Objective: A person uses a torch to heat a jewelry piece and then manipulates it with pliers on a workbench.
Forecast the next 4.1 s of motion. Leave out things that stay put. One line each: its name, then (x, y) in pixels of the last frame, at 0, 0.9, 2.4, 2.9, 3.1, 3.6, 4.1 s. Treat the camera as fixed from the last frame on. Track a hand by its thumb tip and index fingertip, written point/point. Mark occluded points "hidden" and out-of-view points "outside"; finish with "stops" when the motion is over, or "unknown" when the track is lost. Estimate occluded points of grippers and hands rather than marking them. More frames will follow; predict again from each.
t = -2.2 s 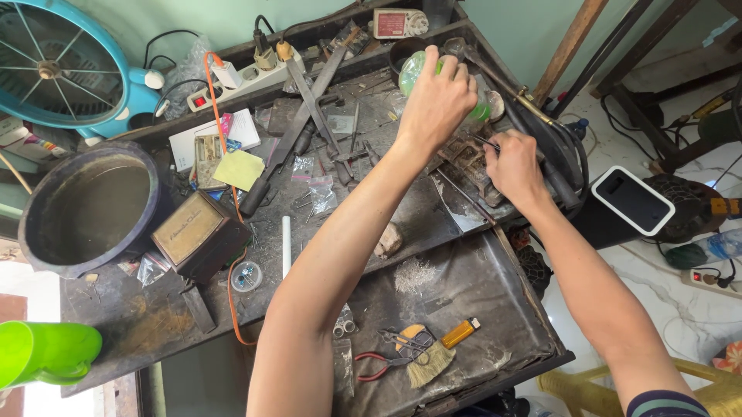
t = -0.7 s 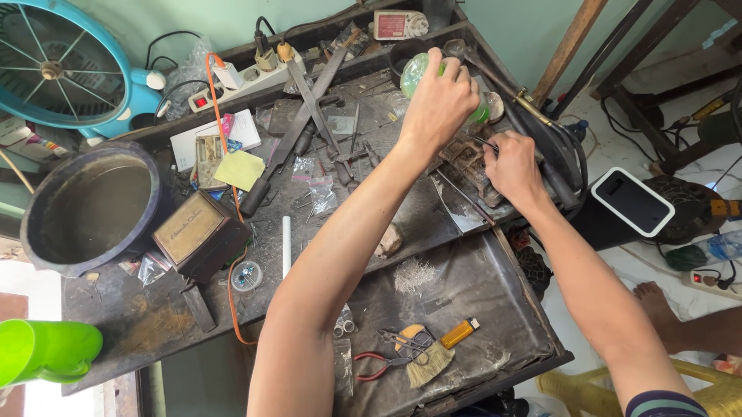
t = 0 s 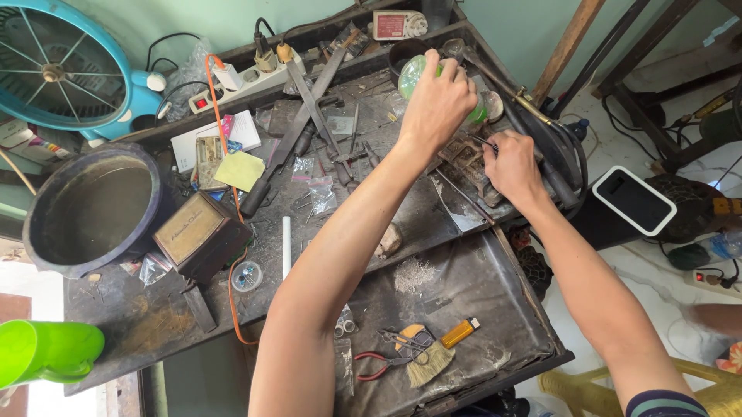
clear plastic bottle with green cap and label: (442, 91) (441, 94) (442, 95) (439, 99) (441, 105) (373, 167) (150, 327)
metal tweezers: (485, 141) (486, 141) (487, 141) (485, 142) (486, 145) (486, 148) (441, 159)
left hand: (457, 93)/(450, 93) (456, 96)/(450, 93) (457, 100)/(452, 94) (451, 107)/(449, 98) (437, 114)/(448, 87) (384, 200)/(350, 153) (195, 331)/(146, 335)
right hand: (484, 145)/(488, 139) (486, 144)/(489, 138) (487, 144)/(491, 138) (484, 146)/(488, 137) (484, 147)/(488, 139) (495, 154)/(492, 150) (455, 166)/(458, 167)

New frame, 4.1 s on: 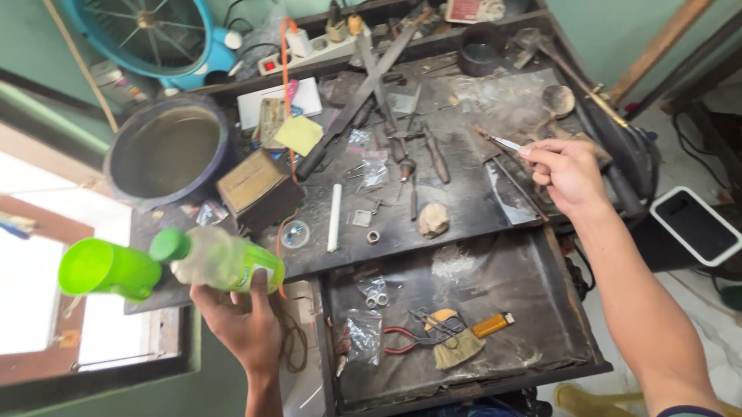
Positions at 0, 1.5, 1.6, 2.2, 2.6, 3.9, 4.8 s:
clear plastic bottle with green cap and label: (220, 259) (176, 247) stops
metal tweezers: (509, 145) hidden hidden (551, 127) (474, 226) (480, 183) (480, 183)
left hand: (257, 271)/(215, 267) (312, 288)/(282, 288) (325, 295)/(302, 291) (361, 305)/(347, 283) (366, 302)/(351, 278) (408, 291)/(398, 264) (414, 261)/(408, 262)
right hand: (521, 154)/(523, 156) (218, 130)/(214, 135) (223, 124)/(222, 131) (557, 126)/(560, 128) (480, 235)/(483, 227) (451, 235)/(447, 236) (449, 342)/(458, 321)

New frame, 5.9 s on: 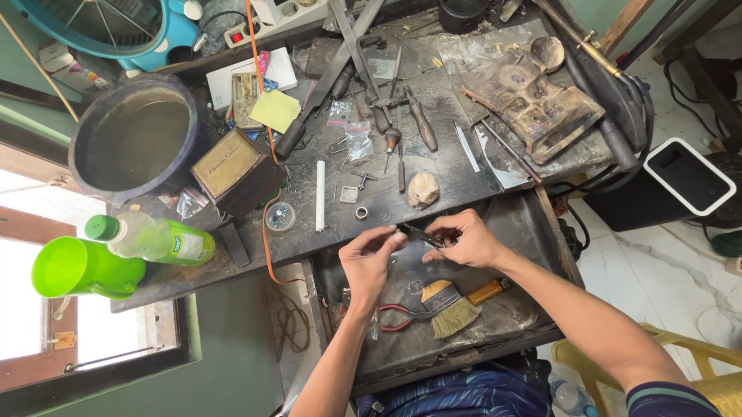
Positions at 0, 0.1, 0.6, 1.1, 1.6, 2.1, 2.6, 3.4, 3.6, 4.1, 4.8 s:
left hand: (406, 236)/(396, 226) (398, 231)/(395, 225) (393, 229)/(394, 227) (395, 230)/(396, 224) (397, 229)/(396, 222) (404, 233)/(398, 221) (404, 232)/(398, 225) (404, 232)/(400, 221) (404, 233)/(410, 222) (404, 234)/(412, 224) (391, 230)/(396, 220)
right hand: (423, 259)/(425, 240) (422, 257)/(426, 239) (422, 254)/(425, 238) (421, 249)/(426, 234) (421, 252)/(426, 235) (418, 262)/(435, 243) (415, 261)/(437, 250) (416, 258)/(441, 251) (417, 260)/(441, 253) (417, 259)/(441, 254) (407, 254)/(429, 247)

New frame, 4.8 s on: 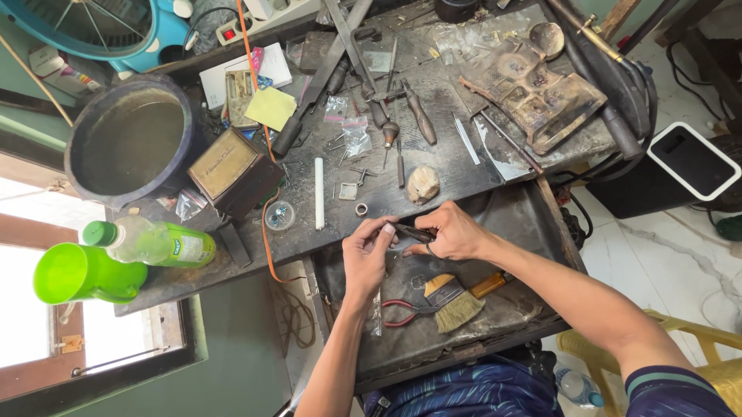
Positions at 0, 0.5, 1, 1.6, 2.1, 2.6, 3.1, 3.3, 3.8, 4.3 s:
clear plastic bottle with green cap and label: (152, 243) (152, 243) (152, 243) (152, 243) (152, 243) (152, 243) (152, 243) (152, 243) (143, 236) (265, 204)
dark metal pliers: (415, 233) (407, 231) (410, 227) (420, 288) (415, 298) stops
small metal jewelry piece: (391, 224) (383, 220) (376, 225) (316, 183) hidden hidden hidden hidden hidden hidden
left hand: (391, 226)/(397, 216) (381, 226)/(386, 215) (377, 229)/(371, 212) (319, 184)/(318, 173) (297, 177)/(299, 156) (373, 220)/(372, 208) (355, 222)/(350, 204) (315, 213)/(296, 196) (186, 220)/(102, 253) (268, 220)/(284, 188)
right hand: (409, 249)/(430, 241) (401, 246)/(421, 241) (405, 247)/(426, 242) (422, 317)/(422, 295) (425, 325)/(420, 300) (425, 315)/(414, 300) (407, 290)/(409, 288) (410, 285)/(411, 289) (406, 292)/(409, 287) (412, 290)/(409, 291)

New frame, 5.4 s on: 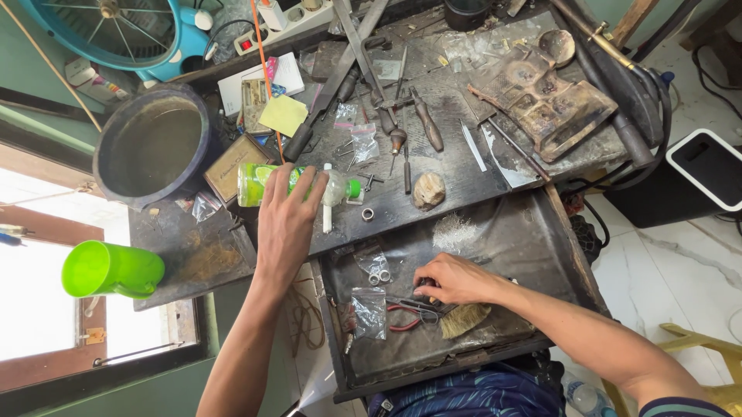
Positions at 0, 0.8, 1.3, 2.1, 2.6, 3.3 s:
clear plastic bottle with green cap and label: (298, 185) (300, 185) (301, 185) (297, 188) (260, 188) (159, 223)
left hand: (305, 199)/(322, 177) (308, 195)/(324, 176) (307, 195)/(324, 178) (292, 197)/(318, 177) (271, 209)/(253, 174) (171, 218)/(119, 229)
right hand: (423, 293)/(419, 294) (423, 294)/(421, 293) (424, 292)/(422, 292) (424, 292)/(422, 292) (425, 288)/(422, 289) (417, 278)/(419, 279)

